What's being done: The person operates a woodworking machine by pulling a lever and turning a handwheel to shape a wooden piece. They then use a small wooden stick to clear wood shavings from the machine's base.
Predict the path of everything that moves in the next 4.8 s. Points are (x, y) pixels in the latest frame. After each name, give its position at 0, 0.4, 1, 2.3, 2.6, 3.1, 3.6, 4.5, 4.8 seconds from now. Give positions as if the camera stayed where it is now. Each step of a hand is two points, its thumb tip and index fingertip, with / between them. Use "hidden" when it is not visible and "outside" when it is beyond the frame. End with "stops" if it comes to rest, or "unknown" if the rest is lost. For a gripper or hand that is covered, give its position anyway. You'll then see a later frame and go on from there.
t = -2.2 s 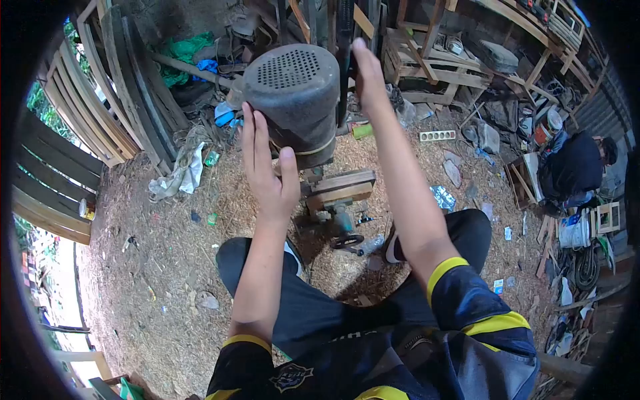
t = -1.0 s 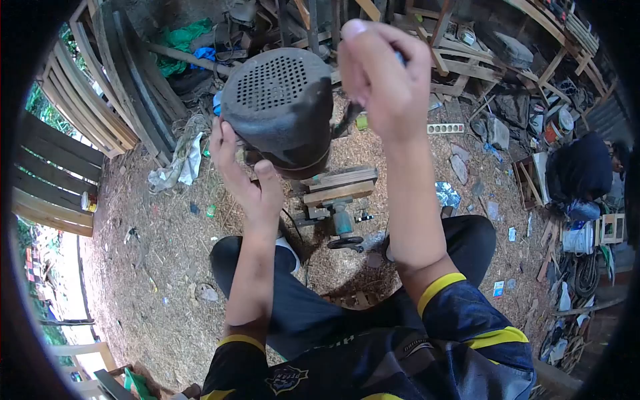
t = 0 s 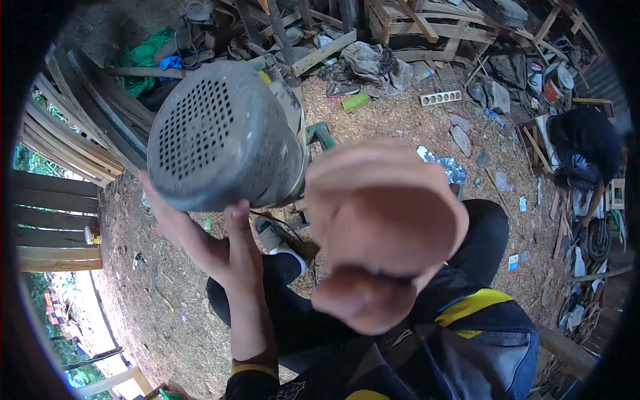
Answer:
green lever with black grip: (326, 142) (316, 153) (279, 198) (339, 228) (253, 94) (182, 20) stops
metal handwheel with crank knob: (346, 249) (346, 249) (346, 249) (346, 249) (346, 249) (346, 249) (351, 235) stops
left hand: (240, 195)/(152, 176) (254, 200)/(149, 175) (259, 197)/(146, 173) (222, 226)/(162, 202) (216, 235)/(151, 208) (207, 234)/(150, 207) (210, 235)/(150, 206) (206, 224)/(159, 187) (206, 228)/(161, 188)
right hand: (311, 327)/(336, 244) (337, 328)/(343, 268) (339, 339)/(363, 290) (330, 143)/(321, 126) (299, 70)/(302, 60) (355, 149)/(351, 141) (356, 243)/(358, 238) (353, 240)/(354, 236) (351, 245)/(363, 244)

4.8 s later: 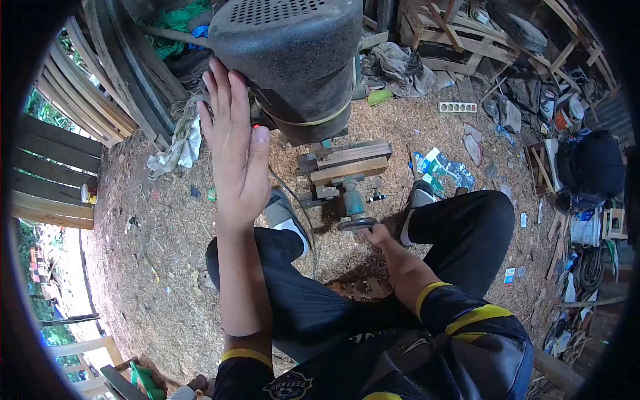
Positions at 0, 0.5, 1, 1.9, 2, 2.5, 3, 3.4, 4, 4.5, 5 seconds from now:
green lever with black grip: outside outside outside outside outside outside hidden hidden hidden outside (404, 24)
left hand: (263, 127)/(238, 68) (266, 127)/(235, 69) (271, 125)/(237, 67) (297, 113)/(240, 58) (302, 116)/(246, 60) (334, 125)/(260, 74) (332, 139)/(267, 83) (316, 129)/(249, 85) (315, 89)/(205, 50) (331, 89)/(208, 41) (340, 81)/(199, 55)
right hand: (359, 230)/(370, 232) (358, 229)/(372, 233) (359, 230)/(372, 232) (396, 130)/(391, 132) (396, 75)/(389, 80) outside outside outside outside outside/(418, 17) (480, 30)/(442, 53)

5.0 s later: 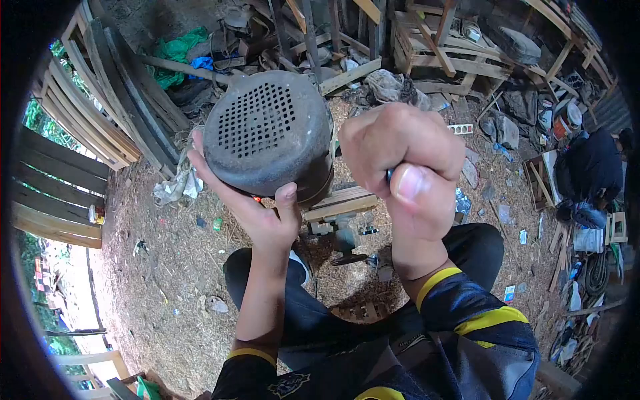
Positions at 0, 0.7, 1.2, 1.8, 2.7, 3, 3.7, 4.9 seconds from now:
green lever with black grip: (342, 151) (358, 170) (378, 214) (316, 45) hidden hidden hidden outside
left hand: (302, 183)/(185, 152) (305, 181)/(196, 144) (296, 183)/(193, 158) (263, 192)/(193, 158) (251, 208)/(197, 163) (252, 208)/(199, 161) (250, 207)/(198, 161) (284, 216)/(218, 191)
right hand: (400, 183)/(376, 181) (399, 264)/(387, 244) (369, 187)/(355, 162) (329, 74)/(330, 60) (370, 257)/(377, 251) (364, 259)/(372, 257) (363, 258)/(372, 259) outside

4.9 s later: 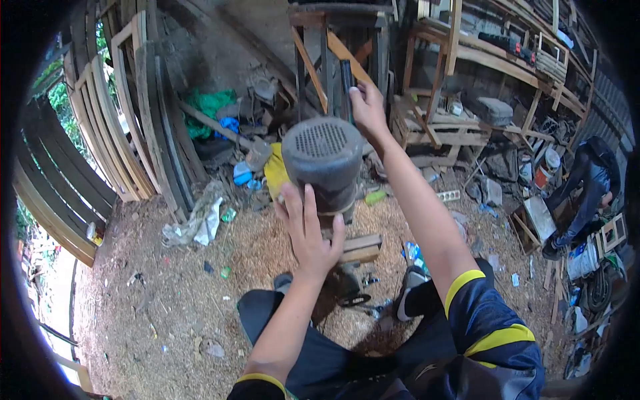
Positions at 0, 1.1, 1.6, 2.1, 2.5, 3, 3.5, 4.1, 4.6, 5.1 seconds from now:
green lever with black grip: (348, 90) (373, 126) (380, 173) (378, 182) (378, 176) (383, 191) (390, 201) (359, 131) (357, 165) (357, 165)
left hand: (334, 217)/(306, 186) (349, 217)/(314, 185) (333, 200)/(312, 171) (342, 199)/(309, 168) (342, 199)/(305, 169) (340, 197)/(313, 166) (334, 199)/(309, 170) (312, 205)/(298, 177) (344, 220)/(310, 189) (381, 236)/(383, 211)
right hand: (352, 88)/(359, 81) (372, 89)/(356, 86) (380, 119)/(380, 145) (387, 146)/(384, 156) (401, 161)/(397, 180) (400, 220)/(403, 224) (381, 201)/(374, 186) (367, 152)/(365, 140) (396, 290)/(397, 290) (396, 290)/(402, 286)

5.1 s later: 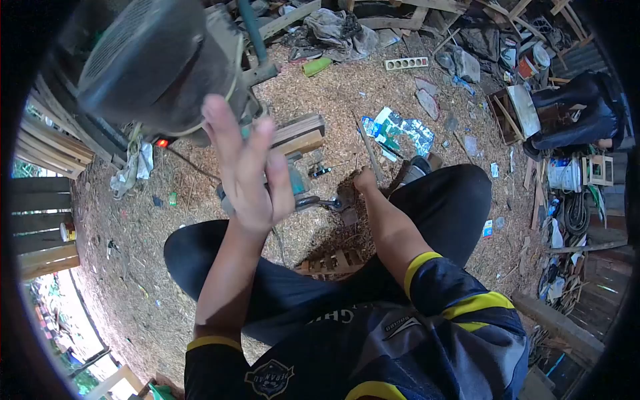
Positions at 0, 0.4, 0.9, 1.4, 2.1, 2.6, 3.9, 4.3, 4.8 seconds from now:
thin wooden stick: (367, 146) (365, 139) (368, 142) (344, 172) (264, 192) (248, 201) (281, 193) (281, 192) (280, 186)
left hand: (272, 150)/(253, 107) (303, 138)/(301, 101) (294, 159)/(284, 101) (97, 223)/(85, 165) (86, 229)/(87, 185) (85, 218)/(90, 170) (86, 196)/(95, 144) (88, 192)/(93, 142) (94, 184)/(87, 139)
right hand: (356, 177)/(362, 170) (364, 173)/(374, 167) (364, 164)/(372, 165) (356, 180)/(357, 171) (298, 224)/(295, 200) (293, 231)/(283, 207) (305, 226)/(298, 198) (305, 224)/(300, 196) (308, 224)/(303, 196)

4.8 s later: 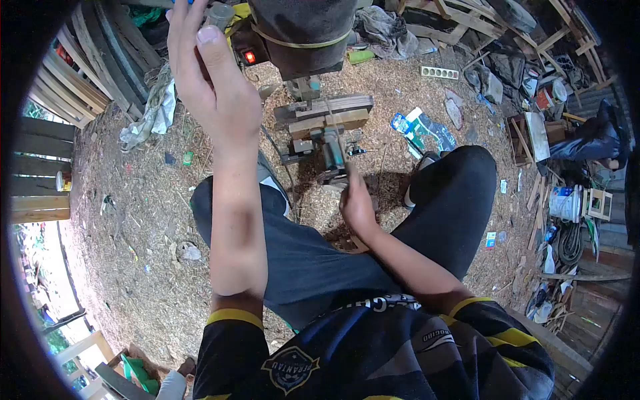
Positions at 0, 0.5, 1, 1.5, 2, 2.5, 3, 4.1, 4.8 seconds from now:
green lever with black grip: (351, 4) (351, 4) (351, 4) (351, 4) (351, 4) (351, 4) (351, 4) outside outside
thin wooden stick: (340, 144) (322, 152) (313, 143) (329, 148) (320, 171) (406, 163) (442, 199) hidden hidden
left hand: (205, 29)/outside (203, 31)/outside (206, 25)/outside (240, 17)/outside (293, 17)/outside (314, 15)/outside (304, 18)/outside (335, 32)/outside (324, 21)/outside
right hand: (350, 192)/(352, 163) (340, 198)/(336, 166) (338, 198)/(334, 169) (344, 195)/(343, 165) (337, 206)/(332, 180) (399, 184)/(411, 165) (375, 38)/(367, 33) unknown

